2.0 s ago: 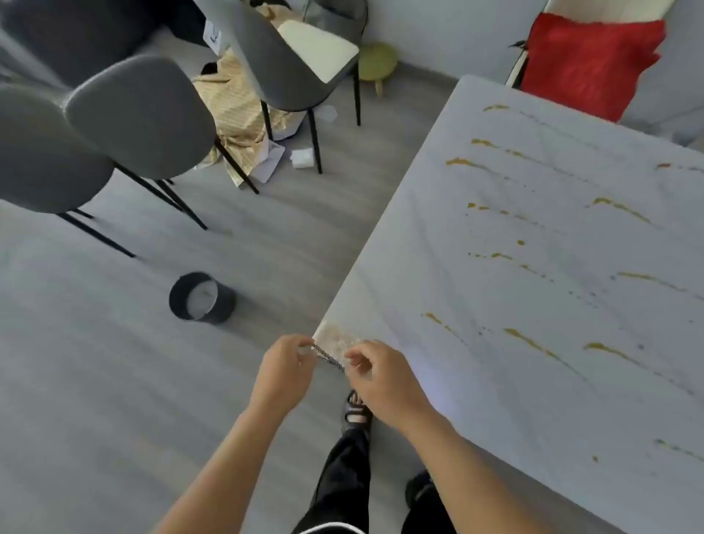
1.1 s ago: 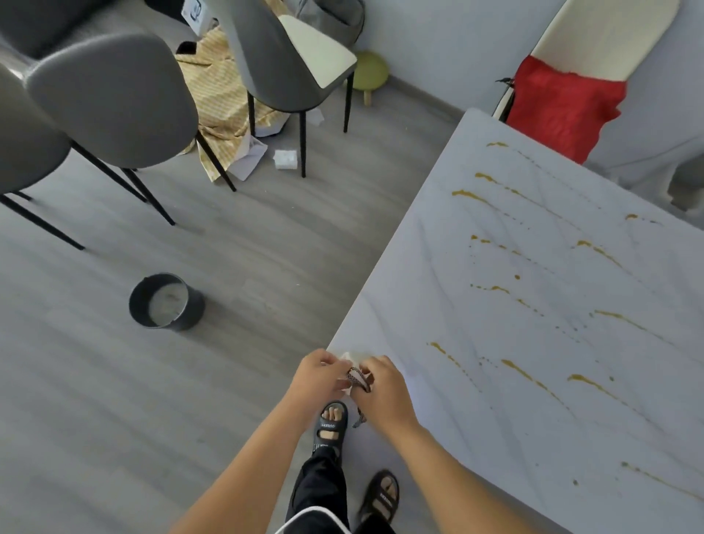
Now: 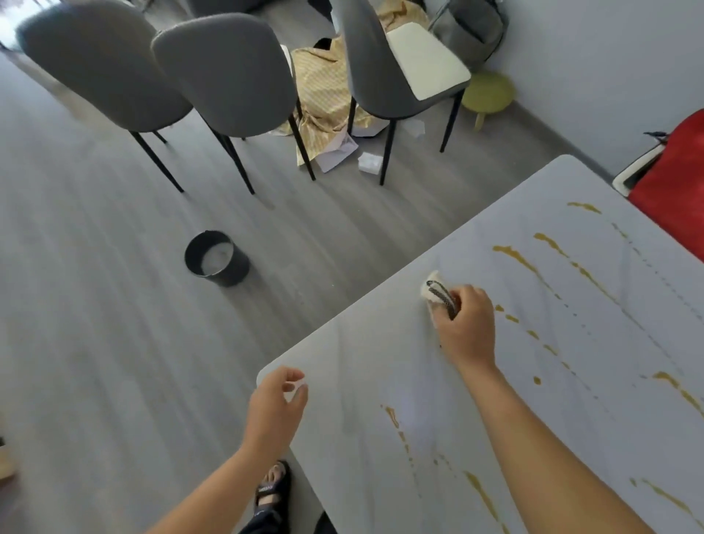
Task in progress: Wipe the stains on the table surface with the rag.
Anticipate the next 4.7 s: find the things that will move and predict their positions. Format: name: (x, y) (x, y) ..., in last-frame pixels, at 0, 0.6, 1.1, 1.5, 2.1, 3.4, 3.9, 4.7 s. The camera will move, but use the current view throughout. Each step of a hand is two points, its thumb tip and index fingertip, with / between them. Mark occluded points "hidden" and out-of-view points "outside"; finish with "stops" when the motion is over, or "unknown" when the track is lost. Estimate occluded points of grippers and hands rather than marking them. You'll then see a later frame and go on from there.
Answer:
cream rag with dark checked trim: (438, 293) (411, 276) (347, 315) (314, 348) (249, 446) hidden hidden hidden
left hand: (303, 386)/(306, 380) (330, 495)/(354, 426) (326, 501)/(346, 430) (323, 504)/(341, 438) (233, 531)/(233, 511) unknown
right hand: (436, 303)/(449, 307) (415, 296)/(418, 277) (364, 338)/(357, 311) (338, 366)/(322, 345) (260, 453)/(246, 450) unknown

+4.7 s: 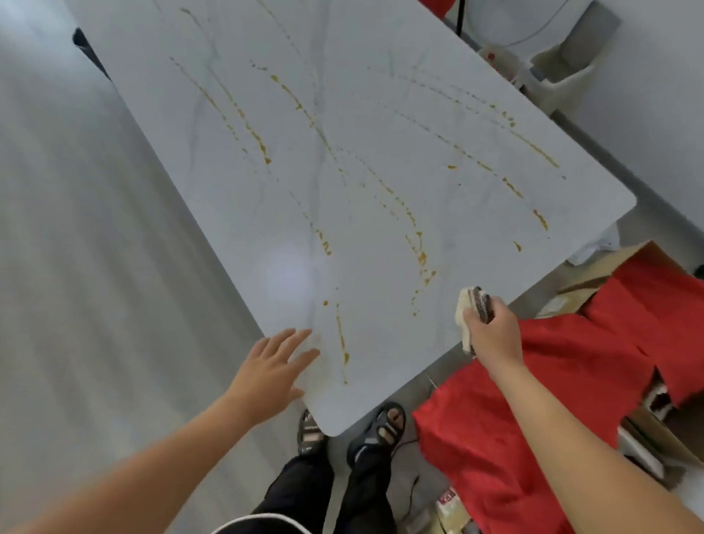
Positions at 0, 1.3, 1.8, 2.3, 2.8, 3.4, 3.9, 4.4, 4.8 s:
cream rag with dark checked trim: (472, 313) (416, 322) (347, 360) (356, 351) (291, 408) (449, 313) (452, 248) (430, 266) (398, 280)
left hand: (295, 413)/(308, 359) (289, 371)/(319, 324) (287, 370)/(318, 324) (287, 369)/(318, 324) (288, 371)/(318, 325) (271, 342)/(298, 281) (269, 332)/(306, 279) stops
right hand: (468, 309)/(470, 316) (420, 343)/(422, 316) (357, 374)/(353, 353) (364, 372)/(362, 348) (301, 425)/(293, 406) (447, 298)/(446, 305) (460, 266)/(459, 245) (434, 287)/(433, 266) (407, 300)/(406, 280)

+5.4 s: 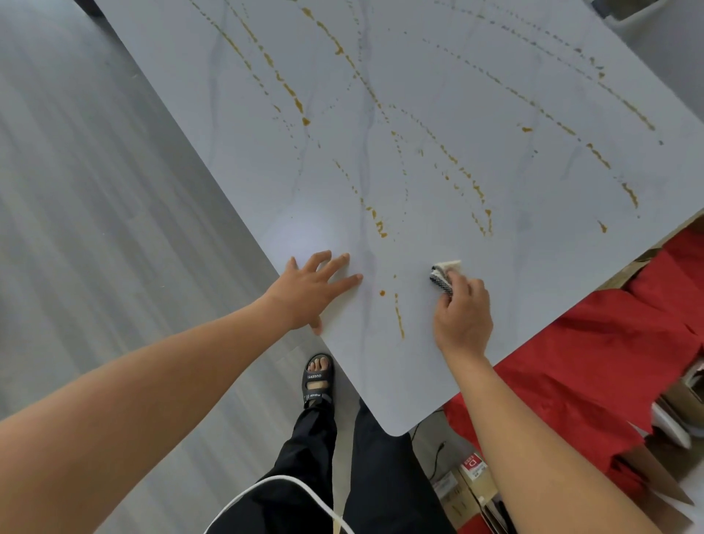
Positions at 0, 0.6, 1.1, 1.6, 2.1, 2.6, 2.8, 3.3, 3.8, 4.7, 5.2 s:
cream rag with dark checked trim: (444, 276) (388, 306) (385, 308) (337, 351) (426, 324) (525, 200) (520, 187) (472, 221) (398, 255) (373, 273) (331, 300)
left hand: (318, 326)/(357, 268) (317, 326)/(357, 268) (316, 327)/(356, 268) (317, 329)/(354, 270) (297, 301)/(335, 242) (301, 288)/(338, 237) stops
right hand: (446, 298)/(447, 278) (404, 325)/(395, 308) (397, 328)/(394, 307) (347, 368)/(342, 346) (429, 311)/(427, 305) (540, 216)/(529, 192) (529, 205)/(525, 182) (478, 245)/(475, 221) (417, 277)/(408, 255) (386, 293)/(378, 272) (339, 320)/(333, 300)

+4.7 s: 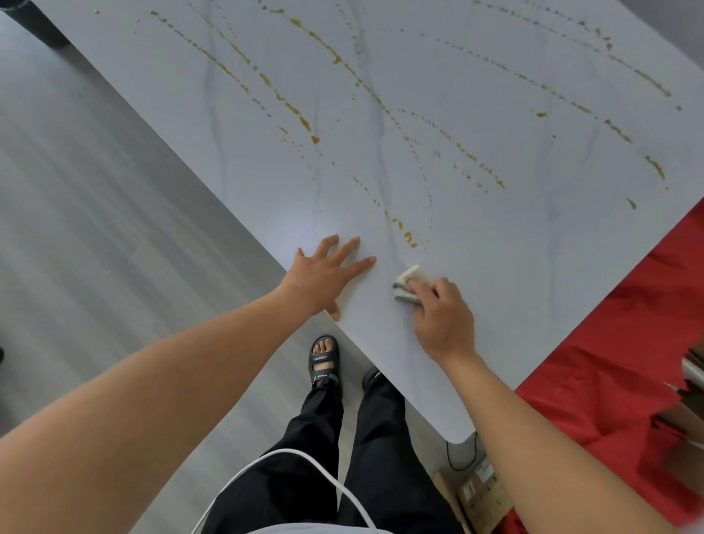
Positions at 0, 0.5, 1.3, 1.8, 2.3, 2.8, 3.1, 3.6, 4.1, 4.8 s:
cream rag with dark checked trim: (409, 285) (373, 320) (418, 300) (525, 196) (498, 173) (464, 191) (430, 223) (426, 221) (374, 267) (370, 273)
left hand: (335, 314)/(369, 251) (335, 314)/(369, 251) (306, 260)/(330, 203) (304, 271)/(331, 212) (307, 270)/(338, 205) (306, 271)/(340, 205) (306, 270)/(340, 205) (304, 270)/(338, 206) stops
right hand: (426, 304)/(415, 284) (385, 339)/(375, 319) (435, 289)/(433, 274) (540, 182)/(525, 171) (507, 196)/(509, 173) (490, 213)/(476, 189) (453, 241)/(440, 216) (445, 244)/(438, 218) (398, 284)/(382, 260) (387, 299)/(375, 272)

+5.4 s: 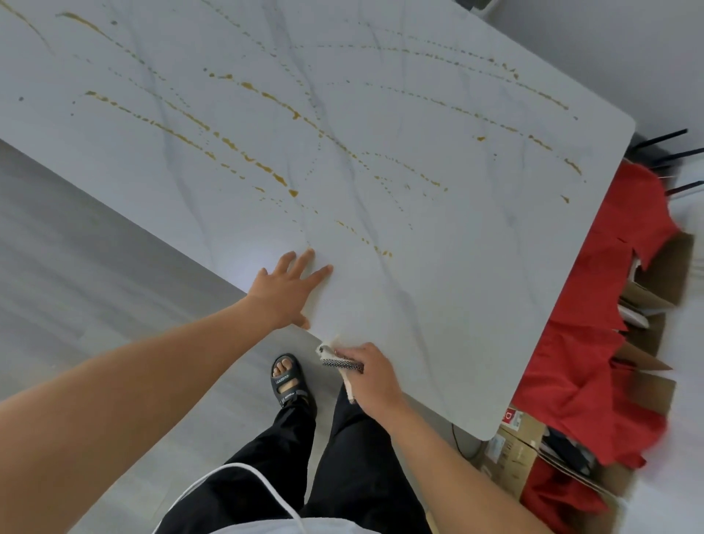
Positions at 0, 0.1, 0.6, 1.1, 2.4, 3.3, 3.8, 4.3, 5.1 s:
cream rag with dark checked trim: (340, 361) (357, 342) (478, 189) (436, 177) (387, 232) (352, 264) (337, 294) (316, 327) (431, 148)
left hand: (309, 323)/(326, 259) (303, 312)/(314, 246) (295, 305)/(282, 234) (294, 304)/(282, 230) (293, 305)/(283, 230) (293, 305)/(282, 230) (293, 306)/(283, 231) (293, 307)/(282, 232) (278, 272)/(243, 203)
right hand: (345, 365)/(333, 346) (356, 339)/(353, 321) (480, 192)/(474, 182) (453, 198)/(440, 180) (408, 253)/(392, 228) (377, 276)/(354, 260) (363, 312)/(342, 290) (325, 340)/(307, 321) (444, 163)/(435, 146)

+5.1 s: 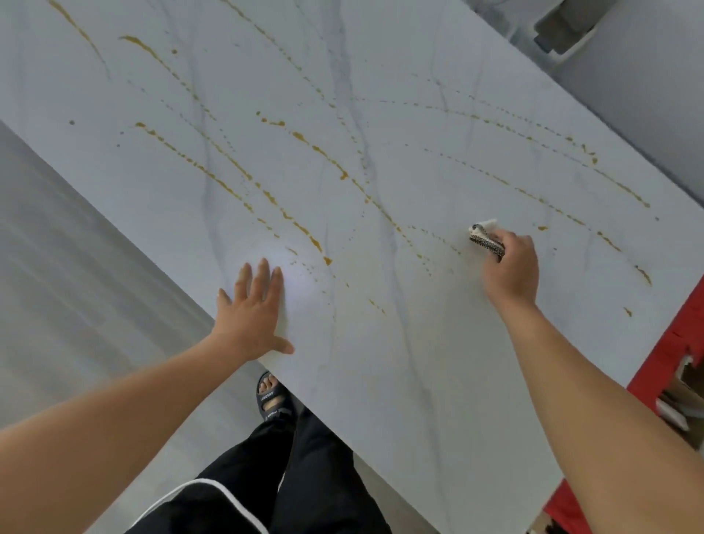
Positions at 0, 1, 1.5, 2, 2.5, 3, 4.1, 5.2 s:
cream rag with dark checked trim: (485, 238) (425, 269) (379, 301) (369, 310) (347, 334) (316, 360) (284, 401) (427, 216)
left hand: (296, 347)/(273, 267) (299, 350)/(275, 264) (297, 350)/(274, 265) (296, 350)/(275, 266) (295, 351)/(275, 266) (295, 351)/(275, 266) (236, 327)/(238, 255) (252, 315)/(239, 235)
right hand: (497, 260)/(491, 235) (435, 296)/(426, 270) (401, 322)/(383, 299) (385, 334)/(373, 309) (370, 352)/(352, 330) (337, 382)/(319, 359) (281, 401)/(287, 377) (439, 240)/(437, 221)

